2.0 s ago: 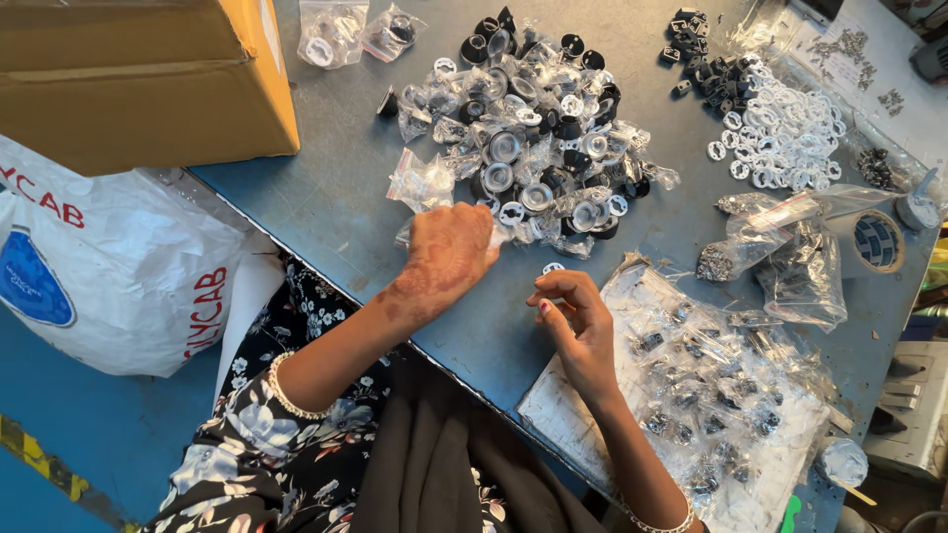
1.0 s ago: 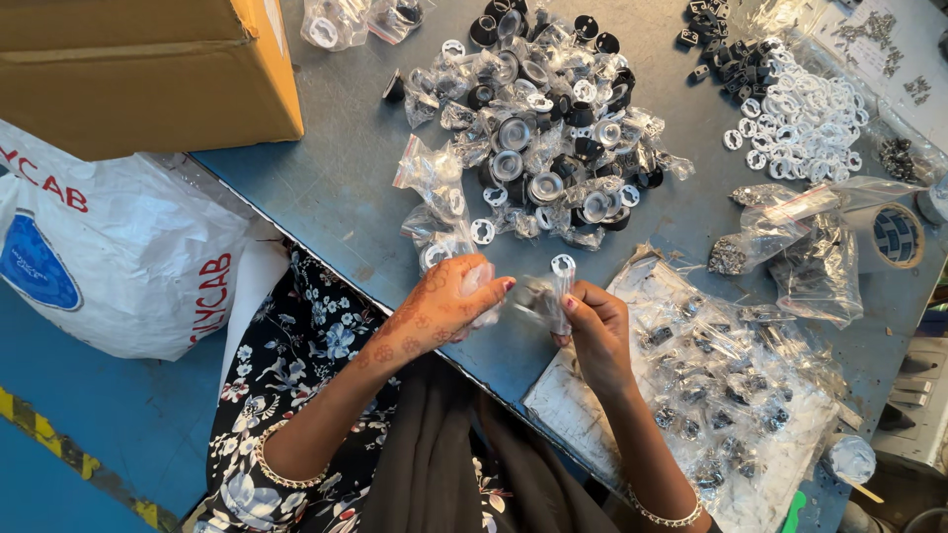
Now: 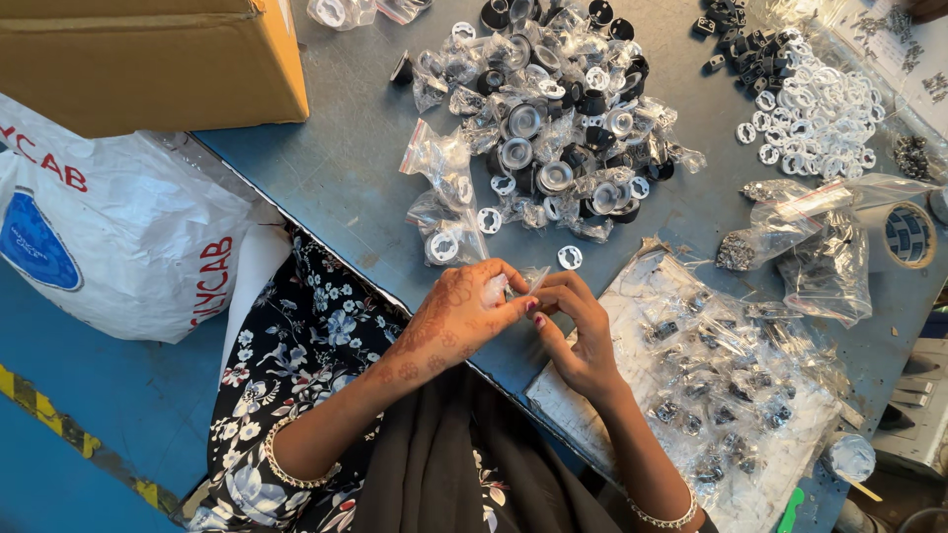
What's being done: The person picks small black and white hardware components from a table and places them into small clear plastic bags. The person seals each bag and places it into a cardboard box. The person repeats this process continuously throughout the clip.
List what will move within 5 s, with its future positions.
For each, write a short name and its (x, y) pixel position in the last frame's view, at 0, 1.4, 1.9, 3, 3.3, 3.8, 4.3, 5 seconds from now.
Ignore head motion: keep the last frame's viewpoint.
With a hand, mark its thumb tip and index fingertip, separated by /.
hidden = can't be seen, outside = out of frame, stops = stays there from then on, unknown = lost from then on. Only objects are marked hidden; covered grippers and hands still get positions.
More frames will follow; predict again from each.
small clear bag with black part: (533, 286) (533, 286) (539, 294) (535, 280) (539, 285) (525, 283) (580, 249) (625, 121)
crumpled wad of clear plastic: (495, 290) (503, 299) (502, 293) (470, 276) (473, 278) (460, 271) (521, 230) (549, 102)
left hand: (533, 307)/(520, 292) (533, 316)/(520, 302) (528, 301)/(523, 302) (510, 278)/(519, 267) (512, 294)/(514, 277) (499, 282)/(499, 283) (552, 238)/(541, 239) (567, 116)/(560, 102)
right hand: (539, 320)/(532, 304) (543, 301)/(533, 314) (552, 310)/(549, 325) (562, 284)/(555, 277) (576, 280)/(570, 281) (559, 284)/(563, 276) (615, 266)/(606, 266) (677, 98)/(670, 89)

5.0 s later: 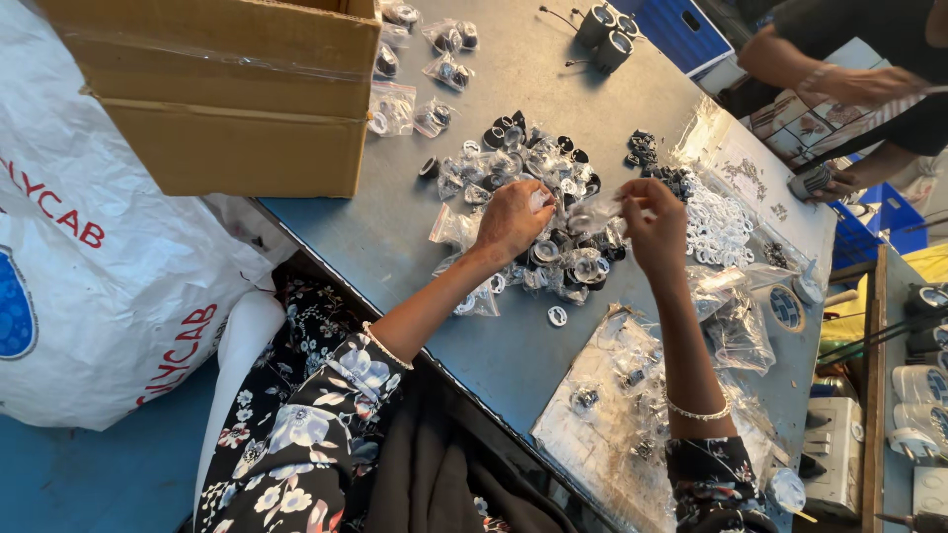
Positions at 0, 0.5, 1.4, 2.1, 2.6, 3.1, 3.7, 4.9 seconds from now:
small clear zip bag with white ring: (472, 301) (472, 301) (472, 301) (472, 301) (480, 296) (519, 318) (529, 337) (518, 331)
crumpled wad of clear plastic: (539, 200) (532, 204) (537, 208) (487, 234) (444, 256) (493, 307) (485, 324) (497, 329)
left hand: (553, 210)/(546, 201) (548, 213)/(543, 209) (563, 205)/(560, 210) (551, 174)/(559, 185) (476, 251)/(478, 244) (517, 316)/(509, 308) (513, 339)/(512, 339) (519, 341)/(509, 341)
right hand: (626, 201)/(621, 195) (622, 180)/(620, 179) (601, 199)/(610, 204) (563, 218)/(557, 202) (506, 310)/(498, 292) (531, 326)/(529, 307) (536, 327)/(532, 319) (525, 329)/(518, 344)

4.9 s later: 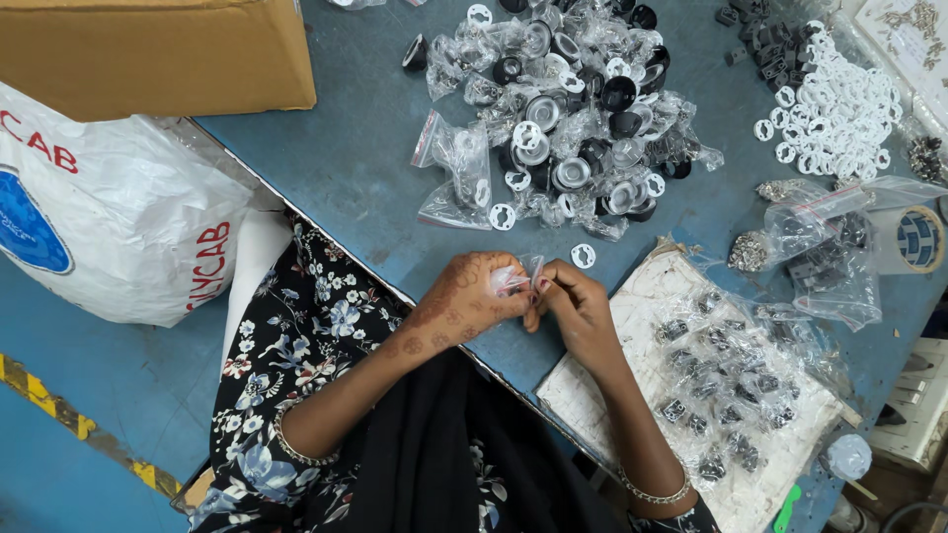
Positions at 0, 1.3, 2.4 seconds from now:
left hand: (530, 299)/(520, 294) (534, 284)/(521, 284) (541, 284)/(530, 255)
right hand: (542, 280)/(532, 296) (555, 291)/(547, 307) (552, 275)/(545, 261)

